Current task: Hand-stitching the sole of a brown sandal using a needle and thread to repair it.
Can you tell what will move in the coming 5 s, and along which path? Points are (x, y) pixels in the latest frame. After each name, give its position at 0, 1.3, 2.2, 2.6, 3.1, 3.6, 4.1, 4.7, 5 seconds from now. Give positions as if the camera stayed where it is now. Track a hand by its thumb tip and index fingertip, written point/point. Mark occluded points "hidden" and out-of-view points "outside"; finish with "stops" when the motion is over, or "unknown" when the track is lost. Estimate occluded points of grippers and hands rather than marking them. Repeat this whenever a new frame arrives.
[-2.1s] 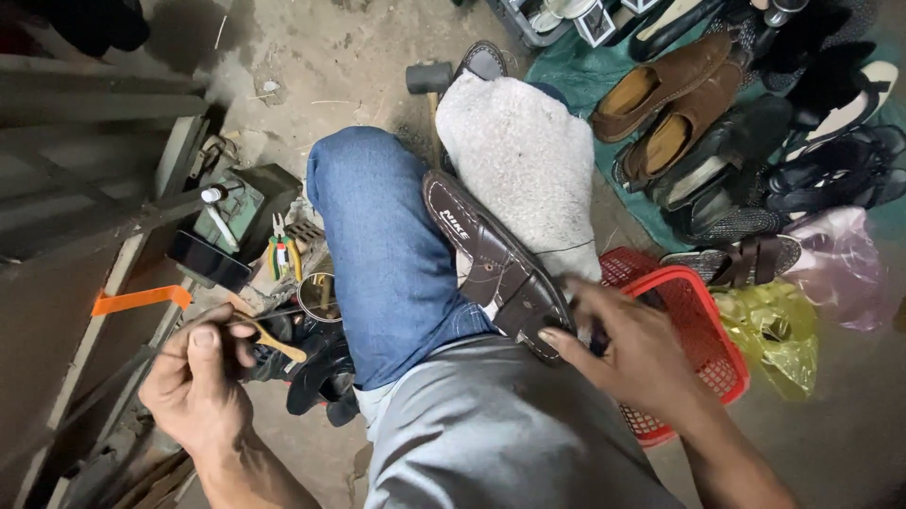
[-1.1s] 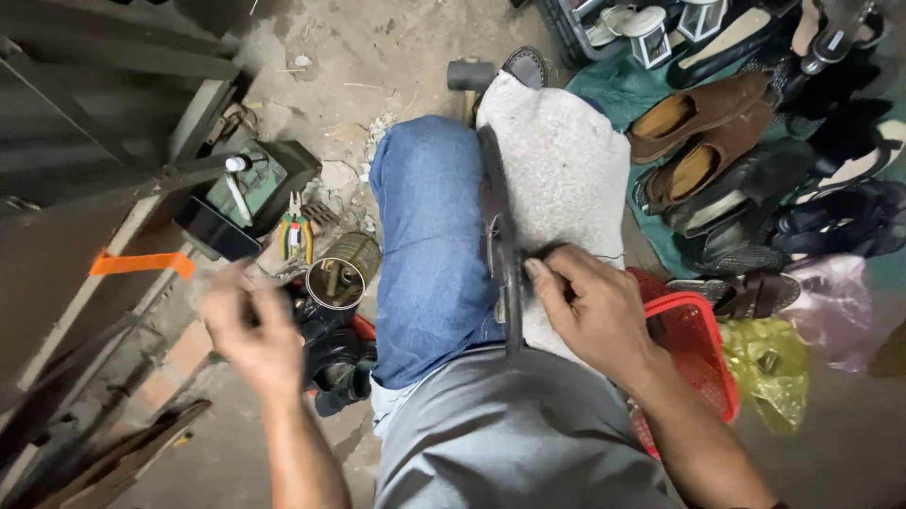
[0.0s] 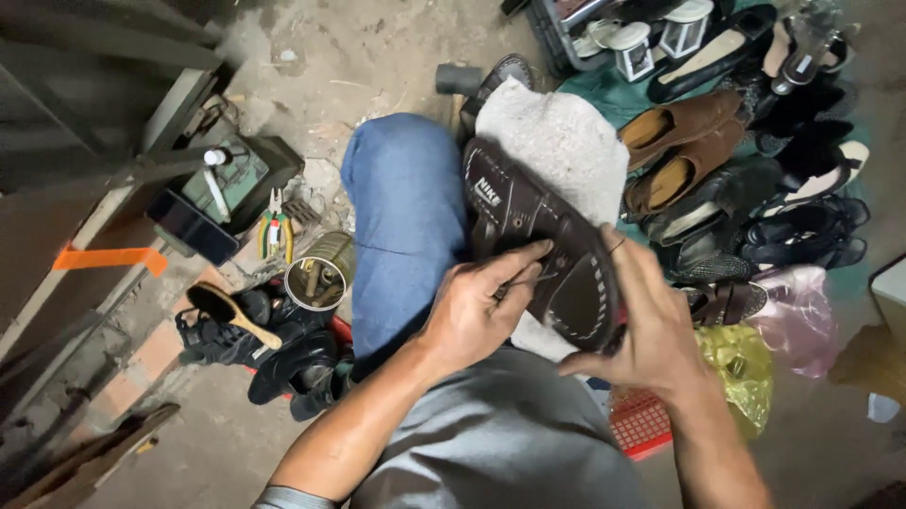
brown Nike sandal: (542, 243) (552, 233) (558, 224) (562, 222) (544, 237) (515, 246) (516, 241) (482, 278) (486, 276)
stitching awl needle: (512, 284) (538, 232) (553, 228) (554, 226) (501, 242) (504, 251) (509, 250) (461, 262) (458, 271)
dark stitching thread: (403, 252) (403, 252) (403, 252) (403, 252) (403, 252) (403, 252) (403, 252) (403, 252) (459, 257)
left hand: (529, 273)/(546, 248) (514, 279)/(523, 236) (526, 270)/(550, 231) (523, 267)/(545, 227) (478, 269)/(510, 236) (490, 266)/(513, 253) (495, 268)/(522, 245) (442, 282)/(452, 265) (465, 293)/(465, 268)
right hand: (549, 370)/(603, 224) (602, 273)/(597, 257) (605, 270)/(598, 253) (605, 275)/(598, 258) (551, 316)/(578, 250) (532, 320)/(549, 256) (539, 307)/(557, 247) (613, 237)/(635, 220) (527, 286)/(521, 276)

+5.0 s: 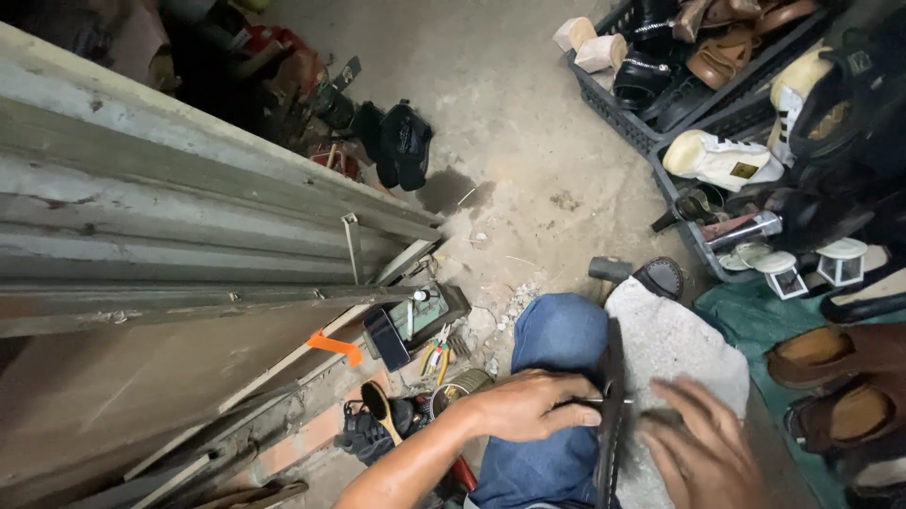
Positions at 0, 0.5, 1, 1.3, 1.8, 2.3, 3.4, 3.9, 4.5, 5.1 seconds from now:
brown Nike sandal: (612, 410) (617, 413) (620, 412) (616, 413) (617, 404) (617, 404) (627, 390) (664, 412) (668, 390) (667, 387)
stitching awl needle: (587, 400) (590, 401) (594, 407) (590, 407) (508, 375) (538, 390) (544, 393) (621, 435) (621, 369) (655, 391)
dark stitching thread: (601, 384) (665, 424) (639, 411) (633, 413) (571, 386) (583, 386) (576, 372) (654, 399) (646, 359) (660, 373)
left hand: (592, 418)/(593, 402) (598, 425)/(597, 403) (605, 438)/(592, 409) (600, 439)/(587, 407) (536, 406)/(504, 391) (557, 407)/(523, 406) (568, 408)/(574, 416) (631, 454)/(616, 460) (642, 380)/(636, 368) (645, 380)/(664, 376)
right hand: (648, 444)/(643, 433) (658, 461)/(646, 443) (654, 437)/(646, 414) (650, 449)/(644, 411) (660, 457)/(658, 430) (682, 476)/(666, 464) (599, 427)/(615, 389) (700, 461)/(719, 460) (726, 435)/(761, 501) (724, 432)/(739, 490)

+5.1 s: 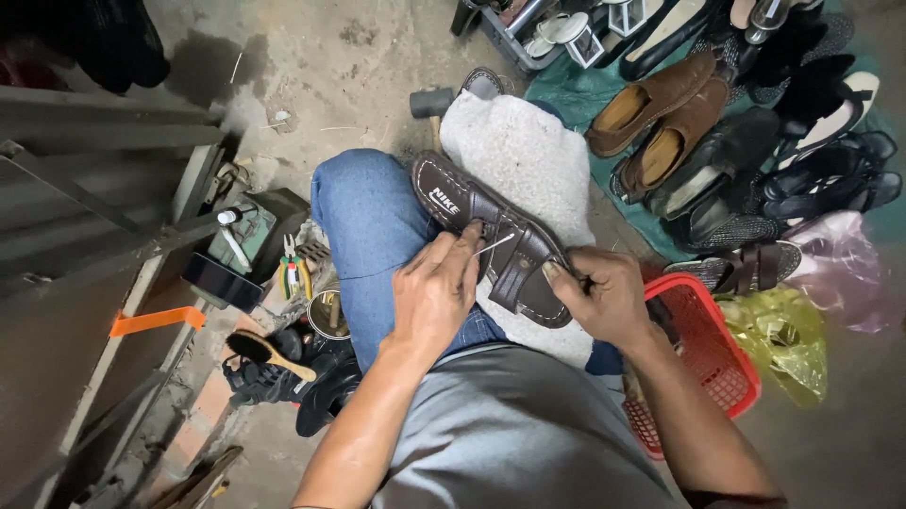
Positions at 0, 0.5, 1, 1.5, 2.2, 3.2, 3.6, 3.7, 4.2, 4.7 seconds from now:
brown Nike sandal: (495, 238) (492, 238) (495, 237) (495, 237) (509, 250) (500, 234) (494, 238) (491, 237) (506, 238) (513, 232)
stitching awl needle: (481, 250) (472, 247) (475, 246) (463, 253) (158, 381) (517, 299) (508, 302) (506, 303) (514, 283) (538, 274)
dark stitching thread: (474, 233) (474, 236) (474, 234) (473, 232) (402, 301) (371, 269) stops
left hand: (469, 244)/(485, 232) (466, 250)/(473, 246) (468, 242)/(471, 235) (482, 265)/(488, 266) (144, 353)/(163, 364) (505, 294)/(511, 250) (497, 301)/(501, 252) (494, 302)/(500, 255) (494, 279)/(509, 243) (517, 269)/(531, 239)
right hand: (551, 259)/(576, 302) (553, 258)/(574, 298) (554, 258)/(572, 297) (554, 256)/(577, 299) (560, 268)/(585, 280) (701, 183)/(693, 199) (604, 326)/(593, 250) (561, 369)/(561, 237) (569, 335)/(564, 259) (576, 283)/(580, 263)

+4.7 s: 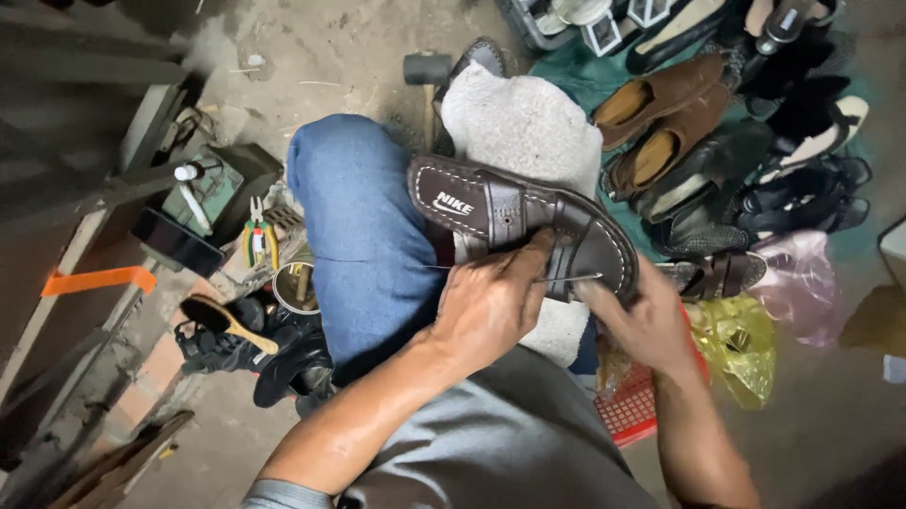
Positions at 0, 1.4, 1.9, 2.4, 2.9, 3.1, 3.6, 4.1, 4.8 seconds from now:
brown Nike sandal: (524, 226) (534, 223) (534, 222) (520, 253) (501, 255) (504, 246) (509, 235) (511, 234) (464, 271)
stitching awl needle: (552, 280) (555, 216) (554, 213) (514, 249) (497, 261) (500, 255) (504, 260) (480, 257) (442, 268)
dark stitching thread: (375, 263) (375, 263) (375, 263) hidden hidden hidden hidden hidden (529, 242)
left hand: (530, 272)/(548, 240) (532, 259)/(559, 226) (528, 254)/(558, 224) (469, 299)/(507, 252) (468, 297)/(508, 258) (477, 292)/(514, 253) (490, 281)/(521, 243) (482, 271)/(504, 248) (443, 296)/(447, 271)
right hand: (583, 286)/(589, 265) (603, 241)/(604, 225) (598, 241)/(600, 231) (561, 319)/(558, 271) (531, 337)/(546, 263) (534, 332)/(549, 257) (547, 313)/(564, 251) (541, 302)/(545, 242) (562, 252)/(571, 209)

